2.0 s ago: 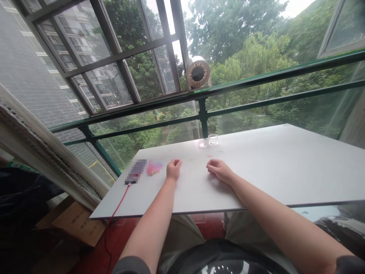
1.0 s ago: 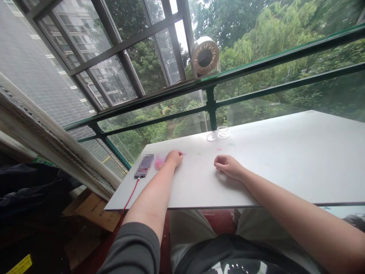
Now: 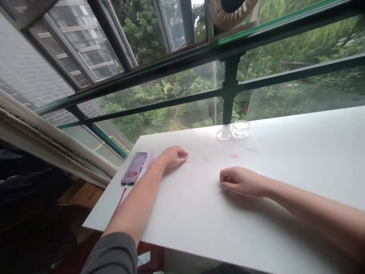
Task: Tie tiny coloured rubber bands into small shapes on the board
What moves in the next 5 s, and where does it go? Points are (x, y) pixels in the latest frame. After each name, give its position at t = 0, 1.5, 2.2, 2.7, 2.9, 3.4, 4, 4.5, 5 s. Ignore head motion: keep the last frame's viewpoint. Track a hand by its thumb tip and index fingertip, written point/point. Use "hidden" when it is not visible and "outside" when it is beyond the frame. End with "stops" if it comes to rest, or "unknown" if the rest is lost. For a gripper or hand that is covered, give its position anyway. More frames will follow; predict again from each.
small pink rubber band: hidden hidden (188, 157) (194, 156) (194, 155) (210, 158) (234, 153) stops
left hand: (186, 161)/(188, 157) (188, 162)/(190, 163) (189, 154)/(187, 153) (193, 157)/(189, 154) (193, 157)/(189, 154) (209, 158)/(209, 159) (234, 153)/(232, 153) (222, 146)/(224, 147) (177, 164)/(182, 154)
right hand: (225, 186)/(228, 190) (230, 189)/(233, 192) (229, 188)/(232, 190) (229, 188)/(233, 190) (230, 188)/(233, 191) (226, 192)/(228, 193) (221, 193)/(226, 195) (222, 193)/(227, 194) (226, 191)/(235, 193)

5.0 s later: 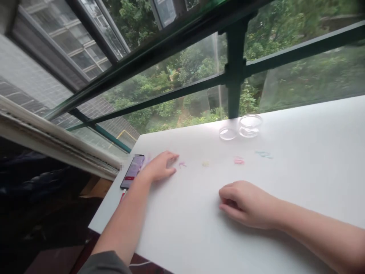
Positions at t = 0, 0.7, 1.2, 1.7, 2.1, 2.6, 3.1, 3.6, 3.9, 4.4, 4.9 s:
left hand: (174, 168)/(179, 157) (184, 165)/(185, 166) (184, 163)/(184, 166) (185, 160)/(187, 160) (183, 160)/(185, 159) (183, 163)/(188, 158) (187, 163)/(190, 161) (152, 154)/(154, 151) (163, 149)/(164, 149) (167, 150)/(167, 149) (219, 177)/(221, 177)
right hand: (225, 206)/(236, 210) (226, 206)/(237, 211) (227, 207)/(237, 212) (227, 205)/(234, 211) (227, 205)/(234, 211) (228, 205)/(233, 210) (227, 205)/(233, 210) (225, 202)/(233, 209) (225, 201)/(232, 208) (226, 200)/(232, 207) (224, 181)/(227, 182)

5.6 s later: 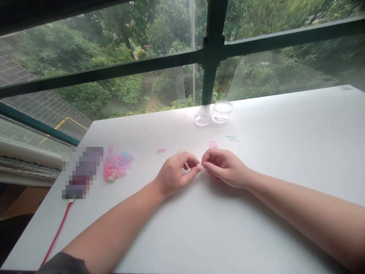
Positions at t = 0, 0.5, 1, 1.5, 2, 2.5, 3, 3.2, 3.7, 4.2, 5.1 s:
small pink rubber band: (201, 165) (201, 168) (200, 167) (201, 168) (201, 168) (200, 166) (201, 166) (200, 167) (201, 167) (202, 164) (191, 155)
left hand: (199, 169)/(197, 167) (198, 170)/(198, 170) (196, 169)/(198, 167) (199, 171)/(199, 170) (199, 173)/(200, 168) (197, 169)/(196, 165) (198, 169)/(195, 168) (198, 169)/(194, 169) (197, 171)/(188, 171) (195, 169)/(186, 170) (186, 159)/(177, 162)
right hand: (204, 166)/(206, 169) (204, 169)/(207, 173) (204, 172)/(206, 173) (203, 170)/(205, 173) (204, 169)/(206, 173) (204, 167)/(207, 172) (203, 167)/(205, 170) (203, 167)/(205, 172) (203, 166)/(205, 169) (206, 160)/(211, 164) (209, 153)/(210, 153)

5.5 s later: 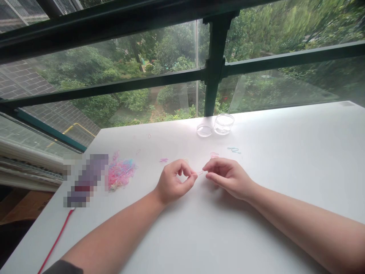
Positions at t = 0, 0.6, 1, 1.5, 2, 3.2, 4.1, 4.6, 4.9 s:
small pink rubber band: (201, 173) (204, 169) (218, 150) (215, 155) (215, 154) (212, 154) (215, 156) stops
left hand: (194, 176)/(188, 178) (194, 177)/(192, 177) (190, 174)/(188, 175) (191, 176)/(190, 177) (191, 176)/(190, 177) (192, 176)/(191, 177) (188, 170)/(186, 173) (147, 139)/(148, 135) (149, 137)/(150, 139)
right hand: (206, 175)/(205, 173) (210, 169)/(210, 172) (223, 148)/(220, 150) (218, 154)/(217, 157) (226, 152)/(217, 149) (216, 156)/(213, 155) (214, 188)/(221, 190) stops

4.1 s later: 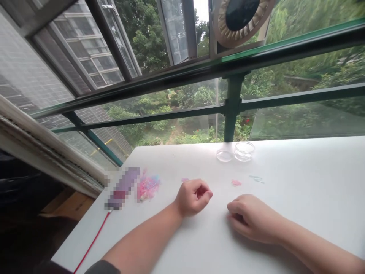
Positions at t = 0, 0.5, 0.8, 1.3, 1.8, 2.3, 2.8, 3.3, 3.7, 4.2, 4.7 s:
left hand: (209, 192)/(207, 195) (172, 157)/(173, 154) (173, 156)/(174, 158) (186, 159)/(186, 159) (219, 201)/(221, 201) (219, 204)/(221, 205) (219, 212)/(220, 208) (219, 211)/(221, 213) (219, 211)/(221, 214) stops
right hand: (236, 218)/(244, 221) (235, 216)/(243, 220) (235, 215)/(242, 219) (233, 217)/(244, 221) (229, 214)/(231, 214) (230, 213)/(232, 214) (231, 211)/(234, 216) (232, 213)/(231, 215) (232, 213)/(230, 211) (229, 214)/(232, 216) (229, 214)/(231, 214)

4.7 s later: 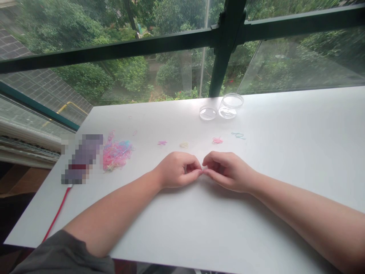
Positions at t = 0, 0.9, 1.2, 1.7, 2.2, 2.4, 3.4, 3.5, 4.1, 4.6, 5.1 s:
small pale pink rubber band: (204, 170) (202, 167) (203, 165) (203, 165) (203, 166) (203, 164) (203, 168) (203, 168) (203, 166) (212, 145) (217, 140)
right hand: (206, 172)/(208, 172) (209, 169)/(209, 171) (210, 169)/(211, 170) (209, 170)/(211, 171) (210, 169)/(212, 171) (210, 167)/(212, 171) (206, 174)/(207, 173) (205, 175)/(207, 173) (211, 169)/(210, 171) (217, 150)/(214, 151) (220, 140)/(219, 140)

